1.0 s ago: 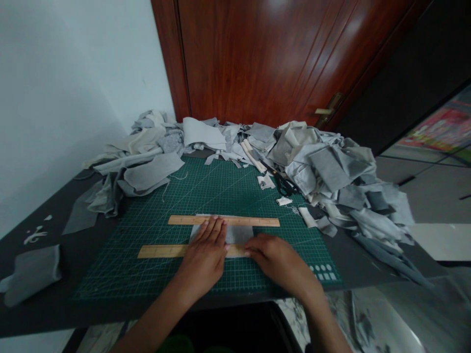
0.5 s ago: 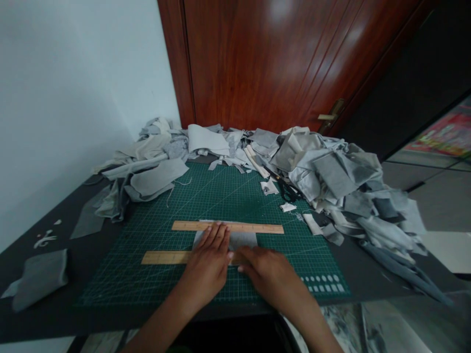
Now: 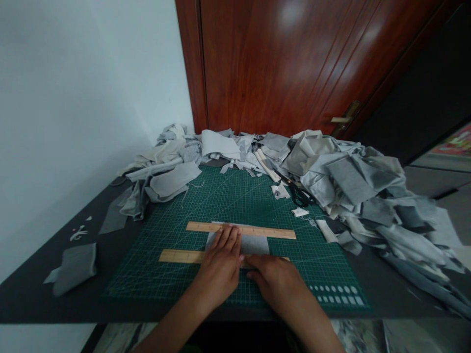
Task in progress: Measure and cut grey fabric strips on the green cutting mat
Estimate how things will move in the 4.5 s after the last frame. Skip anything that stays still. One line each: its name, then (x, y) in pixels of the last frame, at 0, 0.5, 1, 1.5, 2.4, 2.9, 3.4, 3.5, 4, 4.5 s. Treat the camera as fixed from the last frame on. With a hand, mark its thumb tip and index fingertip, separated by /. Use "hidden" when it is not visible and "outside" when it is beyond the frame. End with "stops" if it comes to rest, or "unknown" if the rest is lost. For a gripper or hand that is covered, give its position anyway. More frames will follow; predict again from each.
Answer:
left hand: (239, 256)/(244, 234) (240, 256)/(243, 235) (241, 251)/(244, 234) (234, 245)/(238, 247) (232, 249)/(243, 236) (229, 248)/(243, 236) (230, 248)/(242, 240) (230, 248)/(243, 239) (230, 250)/(241, 244) (231, 251)/(240, 249)

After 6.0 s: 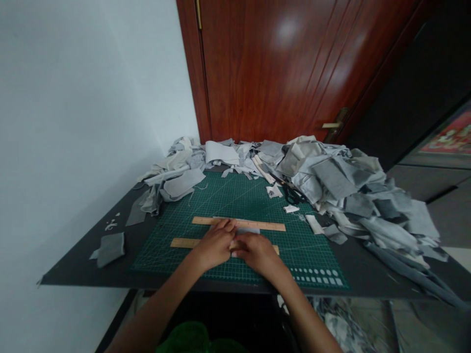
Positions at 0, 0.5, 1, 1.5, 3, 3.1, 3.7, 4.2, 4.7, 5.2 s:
small pink marking tool: hidden (188, 318) (207, 246) (216, 212) (223, 218) (222, 217) (223, 217) (246, 219) (259, 220) (246, 219)
left hand: (229, 246)/(240, 231) (227, 243)/(239, 228) (227, 243)/(239, 228) (227, 244)/(239, 230) (244, 253)/(238, 230) stops
right hand: (234, 252)/(232, 246) (186, 337)/(173, 307) unknown

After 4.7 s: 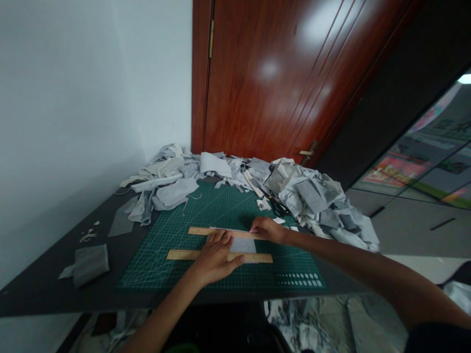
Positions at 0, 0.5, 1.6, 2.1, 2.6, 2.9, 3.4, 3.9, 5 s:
pinkish wooden ruler: (234, 233) (234, 233) (234, 233) (234, 233) (234, 233) (234, 233) (234, 233) (234, 232) (241, 219)
small pink marking tool: (254, 230) (242, 230) (231, 229) (266, 225) hidden hidden hidden hidden hidden
left hand: (245, 257)/(236, 238) (245, 260)/(235, 238) (246, 261)/(235, 238) (244, 256)/(237, 239) (235, 248)/(238, 239) (234, 248)/(238, 239) (231, 241)/(233, 233) (226, 233)/(229, 235) (246, 221)/(246, 221)
right hand: (254, 231)/(252, 235) (242, 230)/(240, 232) (233, 228)/(229, 233) (265, 223)/(266, 228) (247, 254)/(245, 256) (245, 258)/(241, 262) (223, 281)/(233, 263) (227, 285)/(238, 269) (232, 287)/(242, 271)

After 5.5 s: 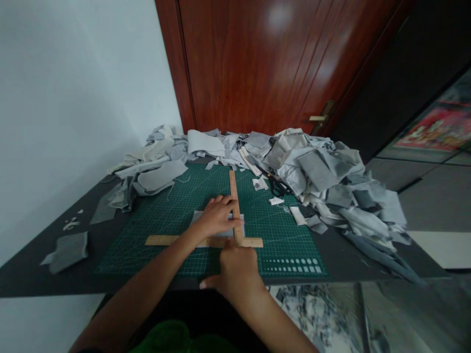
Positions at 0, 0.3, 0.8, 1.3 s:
right hand: (203, 286)/(226, 250) (200, 294)/(225, 245) stops

